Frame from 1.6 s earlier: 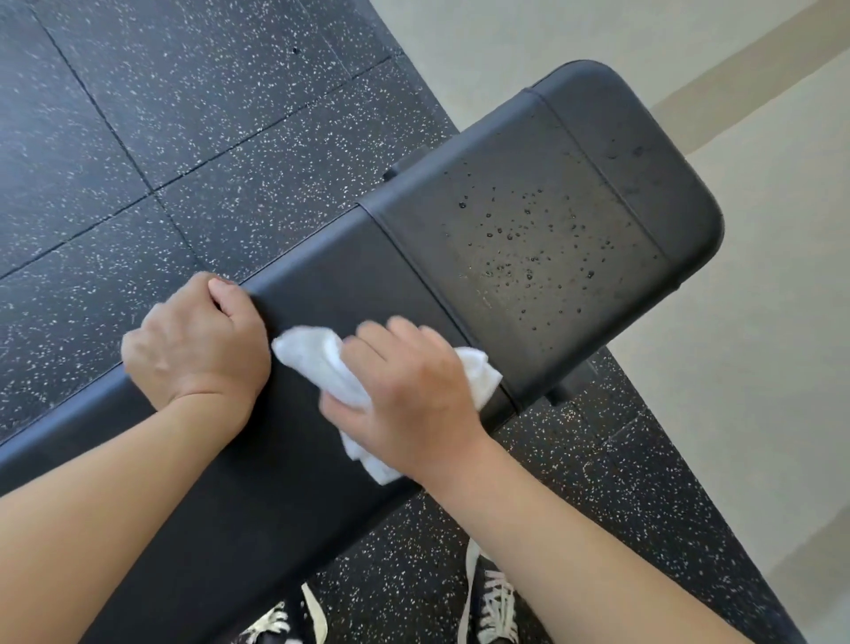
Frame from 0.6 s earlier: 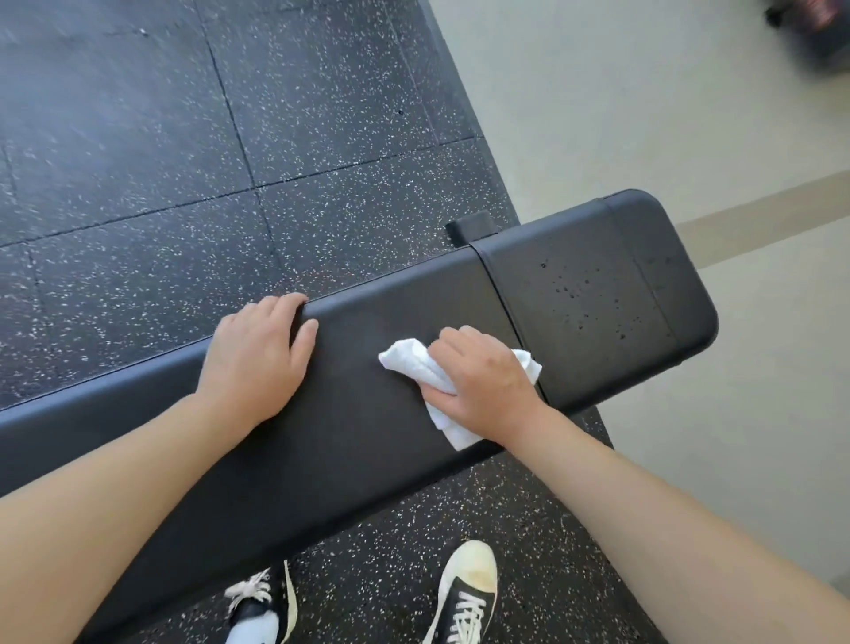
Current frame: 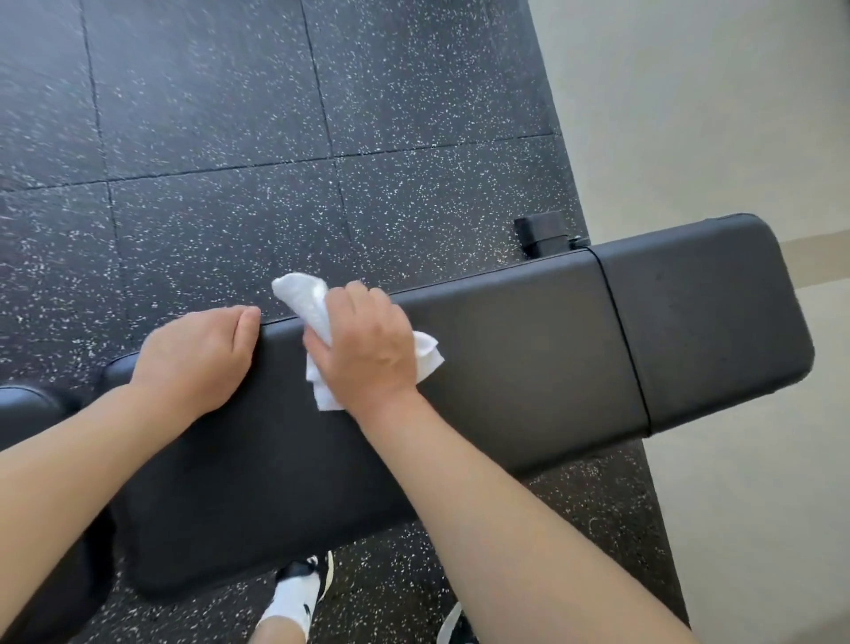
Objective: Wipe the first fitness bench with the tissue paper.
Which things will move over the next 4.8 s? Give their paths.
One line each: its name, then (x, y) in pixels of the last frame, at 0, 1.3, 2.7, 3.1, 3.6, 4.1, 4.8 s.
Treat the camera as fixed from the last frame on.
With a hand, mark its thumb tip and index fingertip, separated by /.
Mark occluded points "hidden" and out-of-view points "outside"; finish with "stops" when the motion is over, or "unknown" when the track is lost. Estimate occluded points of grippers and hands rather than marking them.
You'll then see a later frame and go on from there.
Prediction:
white tissue paper: (345, 343) (554, 256) (493, 270) (395, 292) (308, 310) (204, 335) (162, 348)
left hand: (246, 310)/(240, 344) (222, 299)/(225, 344) (219, 306)/(233, 339) (224, 304)/(227, 339) (121, 357)/(150, 350) (116, 363)/(144, 353) (123, 429)/(85, 399)
right hand: (321, 325)/(345, 320) (516, 235)/(544, 256) (454, 254)/(490, 265) (363, 276)/(391, 292) (274, 302)/(305, 304) (167, 317)/(211, 322) (108, 331)/(154, 333)

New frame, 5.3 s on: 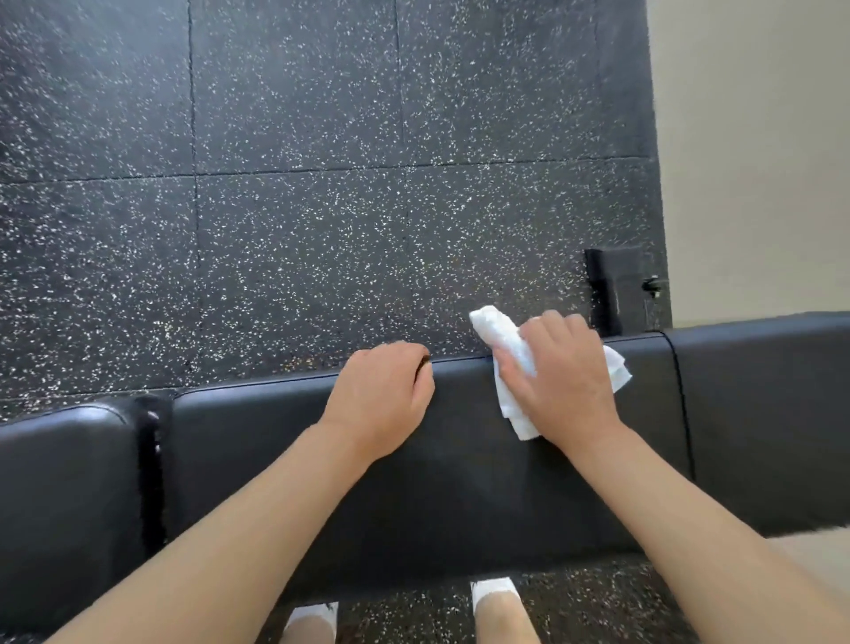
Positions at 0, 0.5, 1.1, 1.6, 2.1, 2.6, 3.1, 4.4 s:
white tissue paper: (537, 372) (666, 486) (662, 546) (547, 579) (632, 562) (658, 551) (564, 577) (554, 572)
left hand: (422, 362)/(418, 370) (584, 371)/(572, 338) (561, 451)/(605, 415) (538, 471)/(598, 458) stops
right hand: (506, 346)/(531, 353) (643, 463)/(658, 462) (670, 520)/(675, 524) (574, 590)/(563, 576) (657, 575)/(636, 569) (688, 568)/(663, 558) (597, 589)/(569, 574) (584, 579)/(560, 567)

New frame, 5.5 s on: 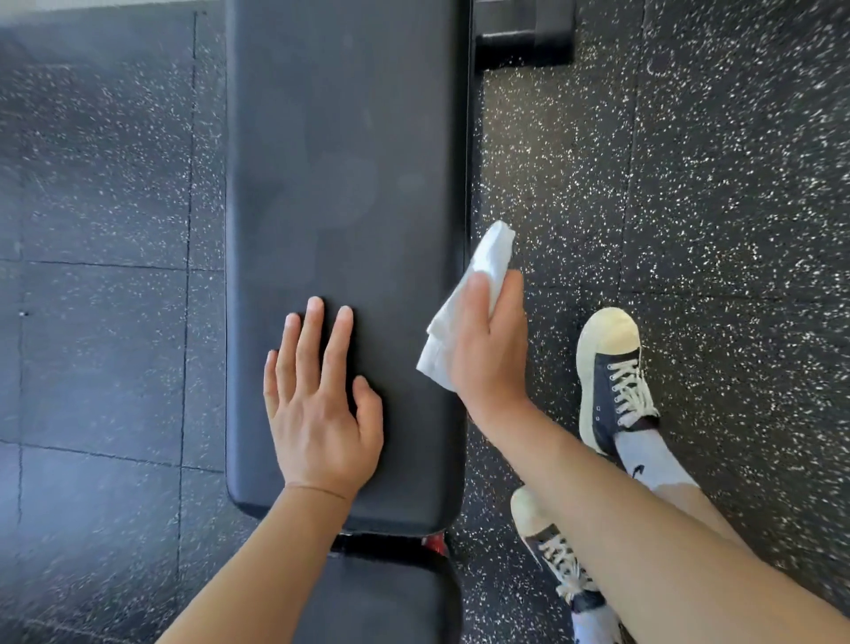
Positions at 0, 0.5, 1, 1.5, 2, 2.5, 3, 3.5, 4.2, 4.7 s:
white tissue paper: (467, 307) (467, 267) (464, 219) (462, 455) (464, 219) (462, 404) (465, 403) (458, 356) (317, 94) (366, 134)
right hand: (480, 273)/(474, 297) (475, 240)/(476, 262) (476, 191)/(478, 210) (470, 428)/(469, 423) (478, 191)/(477, 213) (468, 370)/(471, 388) (482, 372)/(473, 386) (469, 331)/(475, 344) (275, 80)/(288, 62) (326, 135)/(347, 121)

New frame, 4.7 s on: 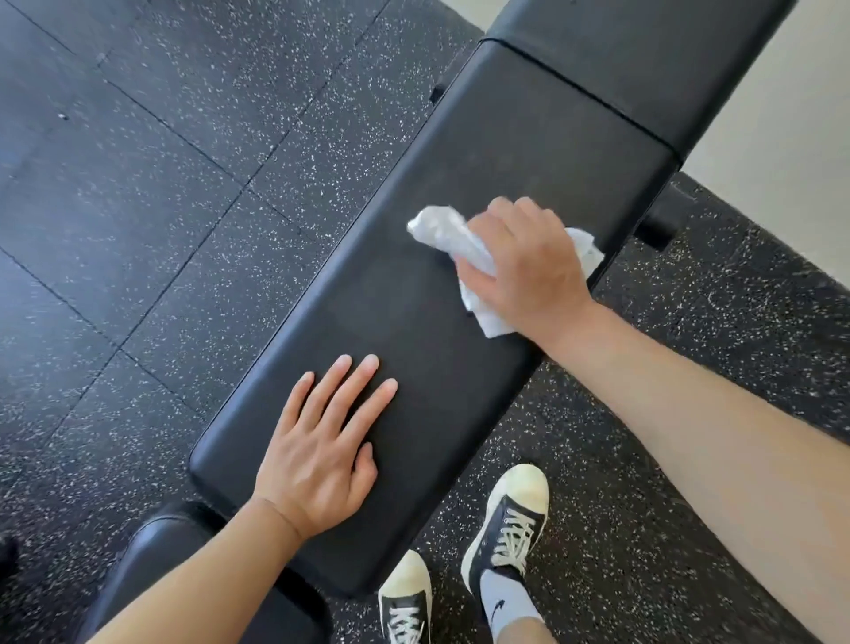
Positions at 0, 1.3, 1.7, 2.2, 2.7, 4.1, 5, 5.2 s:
white tissue paper: (499, 263) (384, 207) (539, 246) (721, 138) (563, 29) outside outside outside
left hand: (358, 440)/(385, 375) (378, 386)/(386, 352) (380, 233)/(368, 198) (463, 31)/(476, 91) (443, 63)/(458, 105) stops
right hand: (470, 243)/(492, 241) (360, 214)/(370, 193) (522, 264)/(515, 239) (687, 141)/(698, 136) (524, 9)/(552, 15) outside outside outside

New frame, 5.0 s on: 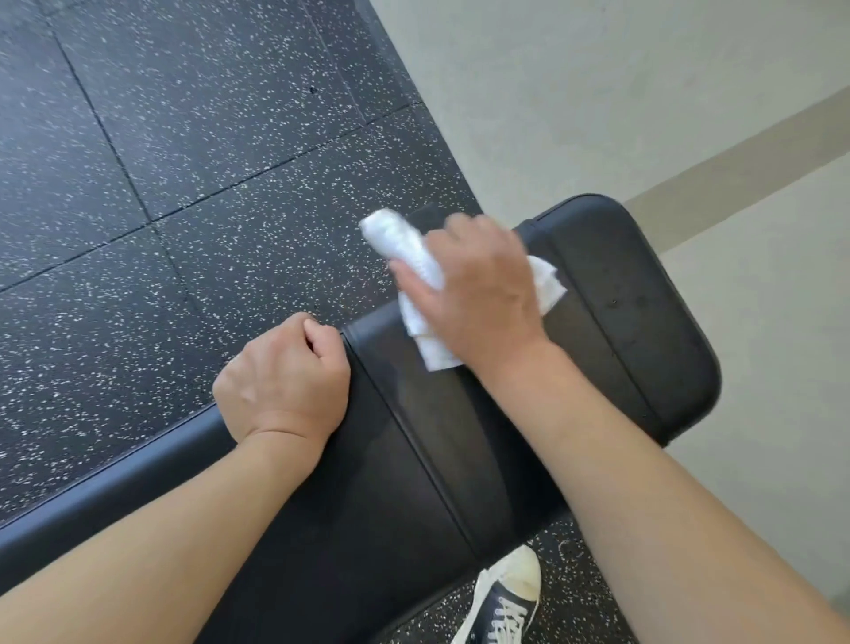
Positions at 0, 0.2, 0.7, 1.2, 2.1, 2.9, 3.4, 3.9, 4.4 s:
white tissue paper: (446, 287) (499, 311) (487, 321) (441, 364) (586, 386) (573, 394) (439, 337) (594, 459) (484, 274)
right hand: (405, 260)/(442, 271) (468, 273)/(499, 288) (456, 285)/(489, 298) (413, 331)/(440, 344) (570, 347)/(591, 370) (554, 360)/(577, 374) (409, 318)/(433, 316) (563, 434)/(583, 443) (441, 256)/(458, 245)

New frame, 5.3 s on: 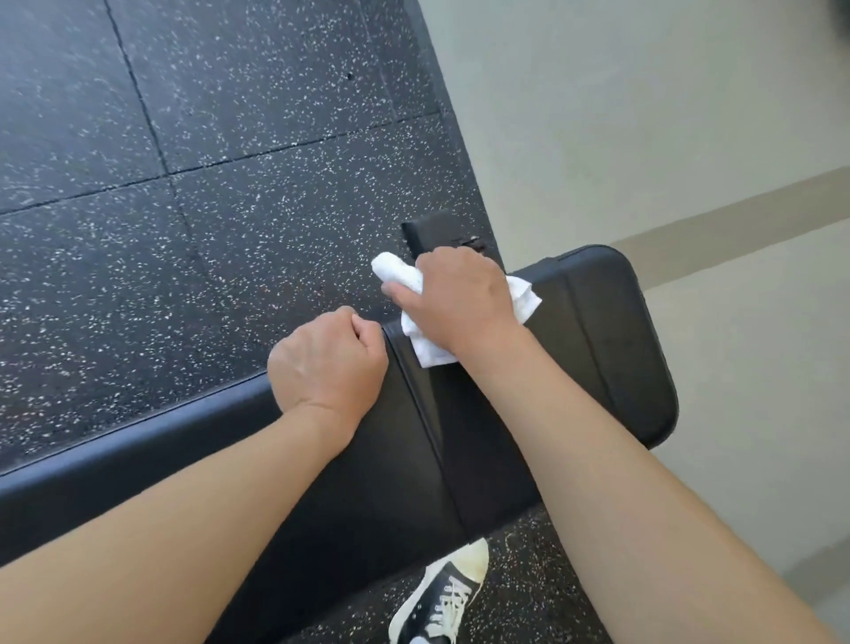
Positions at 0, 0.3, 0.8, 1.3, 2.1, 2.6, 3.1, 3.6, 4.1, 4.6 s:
white tissue paper: (446, 305) (537, 269) (491, 283) (413, 311) (464, 289) (501, 442) (538, 526) (621, 457) (584, 481) (525, 525)
left hand: (348, 318)/(346, 353) (349, 322)/(346, 353) (349, 320)/(350, 351) (350, 318)/(351, 347) (349, 313)/(345, 345) (369, 320)/(379, 312) (494, 423)/(546, 387) (492, 424)/(538, 382) (490, 421)/(540, 381) (486, 420)/(540, 380)
right hand: (390, 275)/(432, 288) (491, 236)/(525, 264) (435, 248)/(482, 280) (360, 287)/(403, 306) (423, 268)/(459, 281) (480, 420)/(498, 413) (549, 511)/(553, 515) (648, 456)/(624, 460) (607, 476)/(591, 482) (540, 514)/(535, 521)

